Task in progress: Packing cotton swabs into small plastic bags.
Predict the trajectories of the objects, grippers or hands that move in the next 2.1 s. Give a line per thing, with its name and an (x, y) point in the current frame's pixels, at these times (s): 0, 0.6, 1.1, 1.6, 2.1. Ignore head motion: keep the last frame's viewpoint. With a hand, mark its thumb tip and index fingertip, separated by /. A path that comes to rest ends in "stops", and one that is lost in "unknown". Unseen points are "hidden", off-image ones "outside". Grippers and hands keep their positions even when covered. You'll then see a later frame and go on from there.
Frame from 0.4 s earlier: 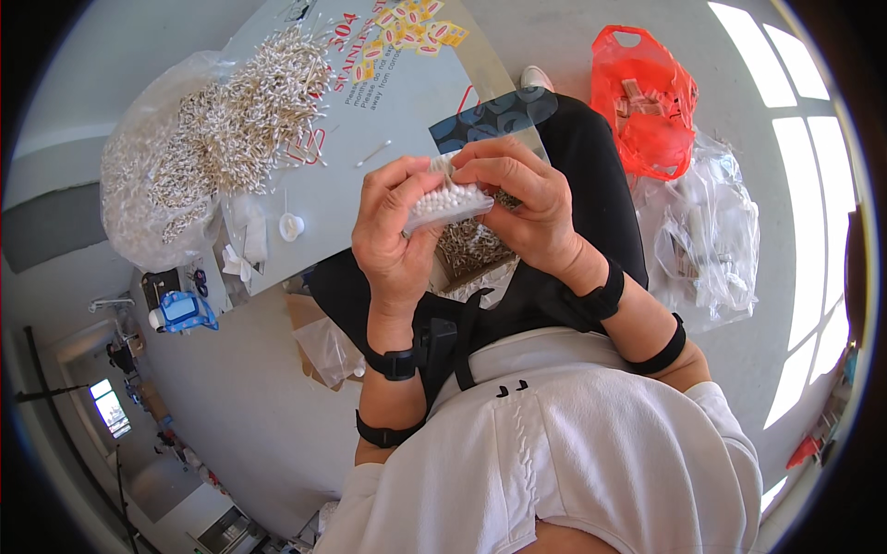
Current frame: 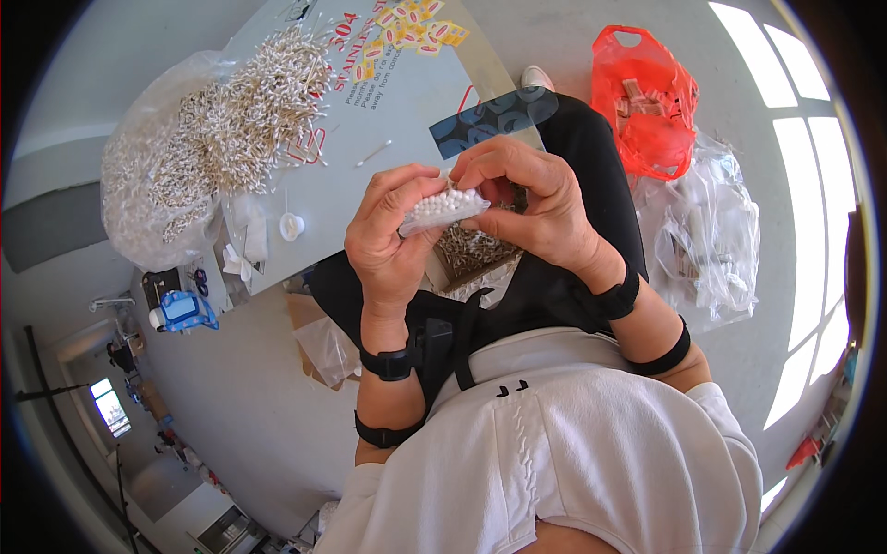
small clear plastic bag of cotton swabs: (443, 208) (449, 207) (455, 204) (457, 209) (453, 174)
left hand: (454, 214)/(440, 180) (466, 224)/(454, 189) (463, 212)/(445, 183) (466, 216)/(444, 192) (459, 184)/(448, 160)
right hand: (475, 220)/(472, 191) (477, 235)/(486, 204) (474, 220)/(472, 188) (476, 222)/(474, 188) (473, 181)/(461, 164)

